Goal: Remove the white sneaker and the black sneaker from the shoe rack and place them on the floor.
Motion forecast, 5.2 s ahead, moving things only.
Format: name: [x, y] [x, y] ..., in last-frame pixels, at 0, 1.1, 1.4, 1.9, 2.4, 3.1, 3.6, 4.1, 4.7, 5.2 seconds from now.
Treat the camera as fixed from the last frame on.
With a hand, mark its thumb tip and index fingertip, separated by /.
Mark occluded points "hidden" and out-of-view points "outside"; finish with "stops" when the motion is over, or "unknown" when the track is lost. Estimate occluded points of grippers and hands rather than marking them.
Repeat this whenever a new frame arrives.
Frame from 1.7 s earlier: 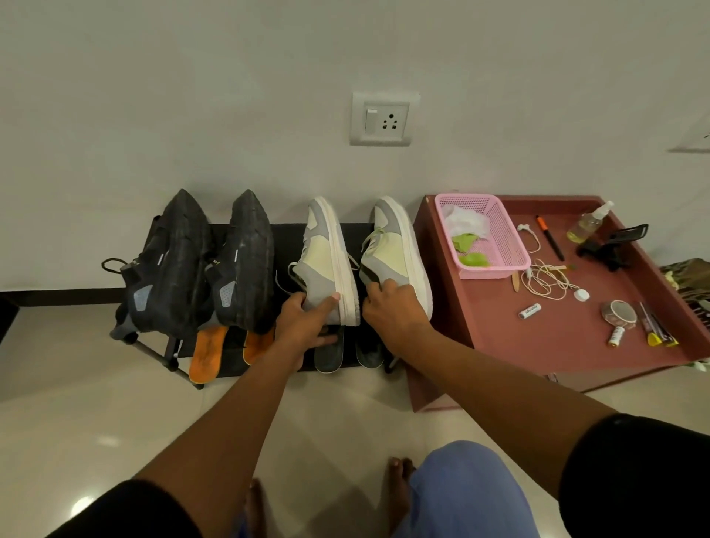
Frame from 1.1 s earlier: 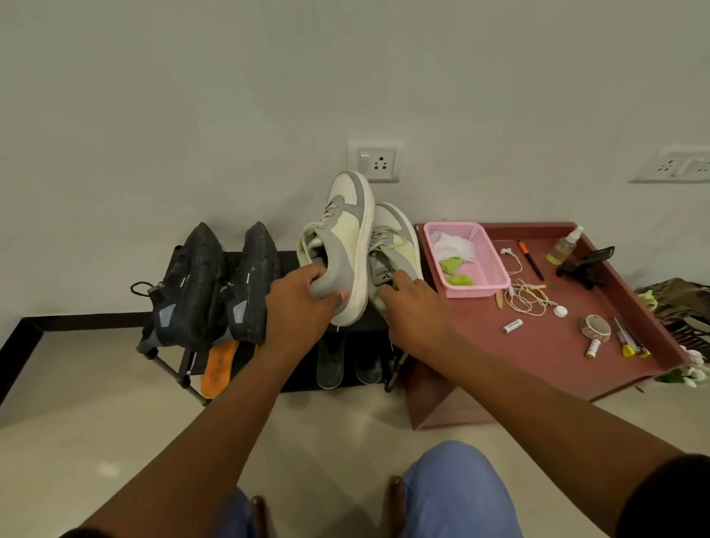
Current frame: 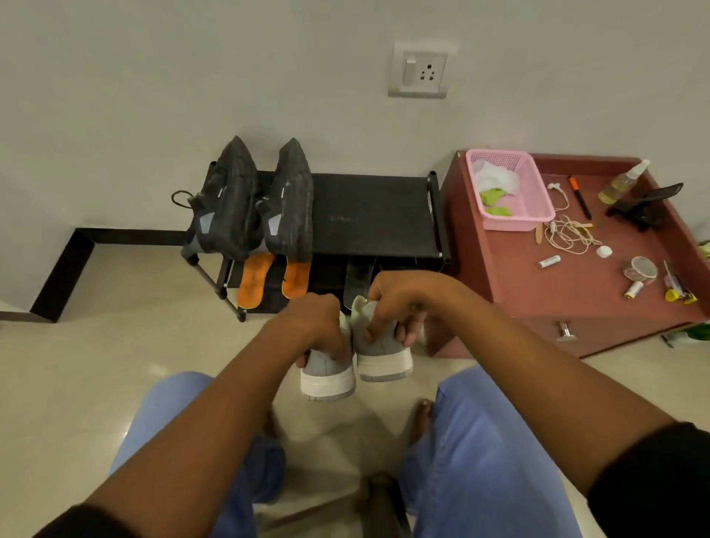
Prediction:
white and grey sneaker: [328, 366] [338, 358] [339, 355] [339, 374] stops
white and grey sneaker: [379, 346] [375, 353] [374, 350] [372, 373] stops
black sneaker: [224, 202] [224, 202] [224, 202] [224, 202] [226, 199] [238, 193] [238, 156] [56, 268] [119, 406] [124, 421]
black sneaker: [286, 203] [286, 203] [286, 203] [286, 203] [288, 191] [308, 190] [297, 163] [142, 219] [154, 366] [154, 380]
left hand: [342, 359]/[331, 333] [343, 401]/[346, 399] [344, 405]/[344, 398] [303, 282]/[298, 288] [214, 224]/[196, 230] [245, 226]/[231, 223] [239, 203]/[224, 194] [52, 271]/outside [121, 407]/[115, 402] [165, 444]/[160, 425]
right hand: [374, 340]/[377, 328] [370, 395]/[369, 394] [359, 399]/[361, 391] [305, 271]/[311, 267] [260, 262]/[241, 242] [276, 240]/[269, 225] [284, 223]/[284, 207] [117, 284]/[109, 271] [154, 378]/[149, 371] [203, 413]/[183, 403]

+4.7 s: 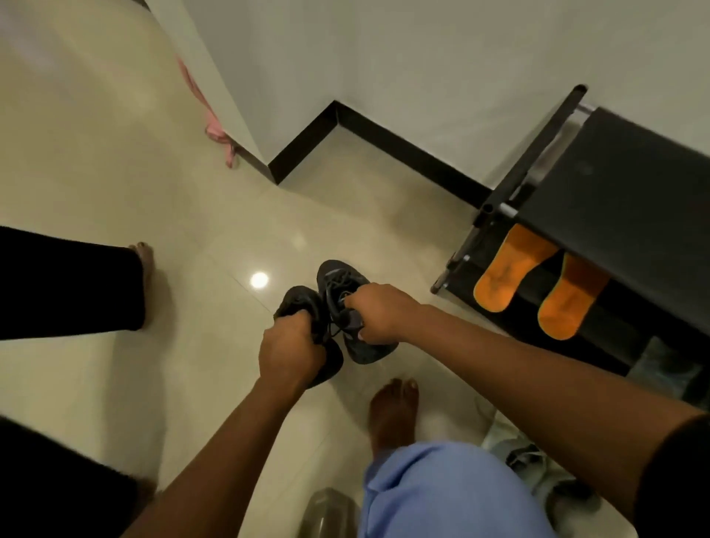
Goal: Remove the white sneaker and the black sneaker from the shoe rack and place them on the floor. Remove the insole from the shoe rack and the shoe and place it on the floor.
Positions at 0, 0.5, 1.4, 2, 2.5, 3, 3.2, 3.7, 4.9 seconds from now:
black sneaker: [349, 302] [329, 298] stops
black insole: [663, 368] [663, 368] [663, 368] [663, 368] [686, 381] [676, 375] [692, 384] outside [479, 362]
black insole: outside outside outside outside outside outside outside outside [524, 368]
left hand: [315, 338]/[311, 326] [317, 382]/[320, 356] [538, 317]/[517, 326] outside/[686, 422] [695, 441]/[662, 375] [682, 423]/[657, 373] [691, 429]/[673, 388] [688, 516]/[638, 447] [466, 405]/[452, 374]
right hand: [358, 331]/[355, 317] [361, 374]/[346, 345] [519, 355]/[525, 329] outside [695, 434]/outside [675, 421]/outside [689, 431]/outside outside [458, 404]/[488, 387]

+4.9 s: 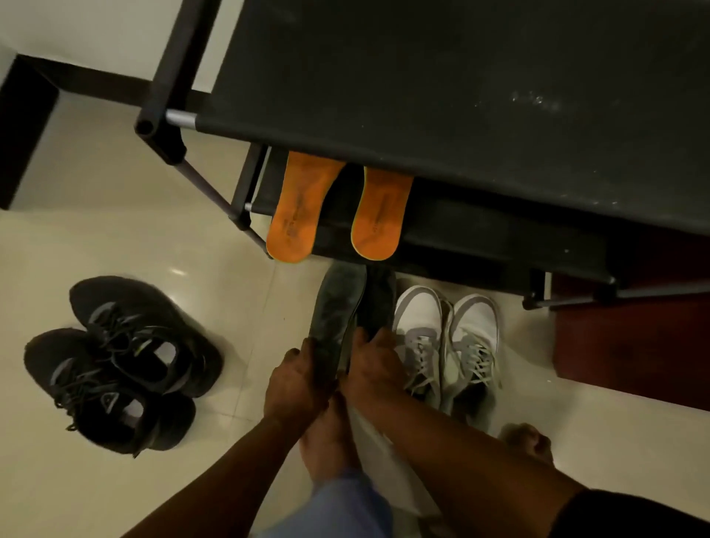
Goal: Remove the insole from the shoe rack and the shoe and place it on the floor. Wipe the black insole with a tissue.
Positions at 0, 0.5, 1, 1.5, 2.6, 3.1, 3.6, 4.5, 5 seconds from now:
black insole: [377, 302] [376, 295] [368, 321] stops
orange insole: [300, 206] [300, 206] [303, 189] [308, 185] [163, 328] [197, 323] [214, 320] [218, 308] [218, 308]
orange insole: [380, 213] [380, 213] [378, 202] [381, 197] [259, 325] [260, 302] [261, 292] [250, 291] [250, 291]
left hand: [338, 372]/[315, 344] [333, 352]/[320, 334] [331, 238]/[291, 198] [308, 231]/[296, 211] [143, 474]/[108, 424] unknown
right hand: [333, 373]/[361, 336] [349, 329]/[363, 317] [337, 238]/[382, 213] [343, 224]/[387, 197] [192, 454]/[245, 428] unknown

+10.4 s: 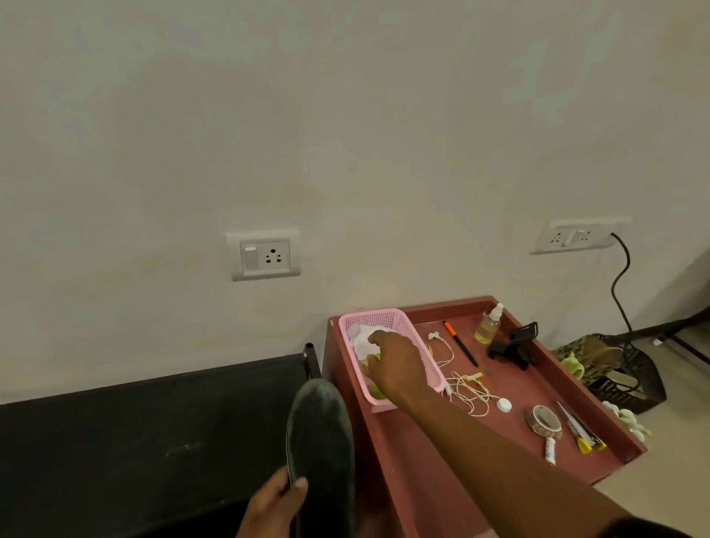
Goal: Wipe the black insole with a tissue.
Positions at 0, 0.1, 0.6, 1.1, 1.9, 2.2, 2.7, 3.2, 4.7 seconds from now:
black insole: hidden hidden [340, 401] [337, 395] [312, 400] [225, 514] outside outside outside
white tissue: [364, 341] [364, 341] [363, 339] [381, 337] [352, 331] [260, 424] outside outside [103, 533]

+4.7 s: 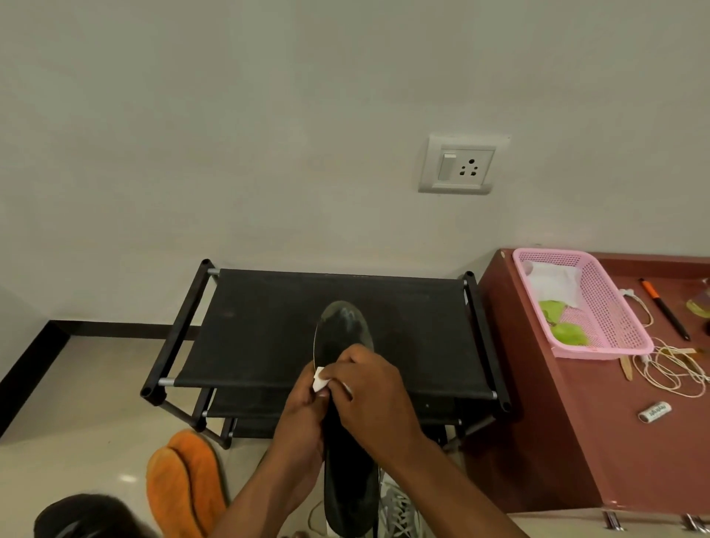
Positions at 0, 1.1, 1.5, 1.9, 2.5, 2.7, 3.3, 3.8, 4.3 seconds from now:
black insole: [347, 419] [349, 417] [350, 423] [356, 432] [354, 431] [358, 440] [352, 446] [338, 407] [319, 388]
white tissue: [322, 380] [331, 352] [342, 369] [356, 353] [385, 352] [389, 342] [357, 349] [360, 372] [345, 393]
left hand: [330, 391]/[345, 362] [341, 390]/[345, 366] [341, 396]/[350, 368] [347, 399]/[361, 370] [345, 397]/[359, 369] [351, 404]/[366, 373] [349, 406]/[364, 372] [324, 380]/[331, 351] [303, 365]/[304, 336]
right hand: [329, 373]/[322, 377] [342, 351]/[334, 339] [356, 367]/[345, 361] [369, 351]/[358, 345] [391, 357]/[386, 351] [395, 343]/[388, 338] [369, 349]/[359, 344] [369, 366]/[365, 362] [354, 381]/[346, 378]

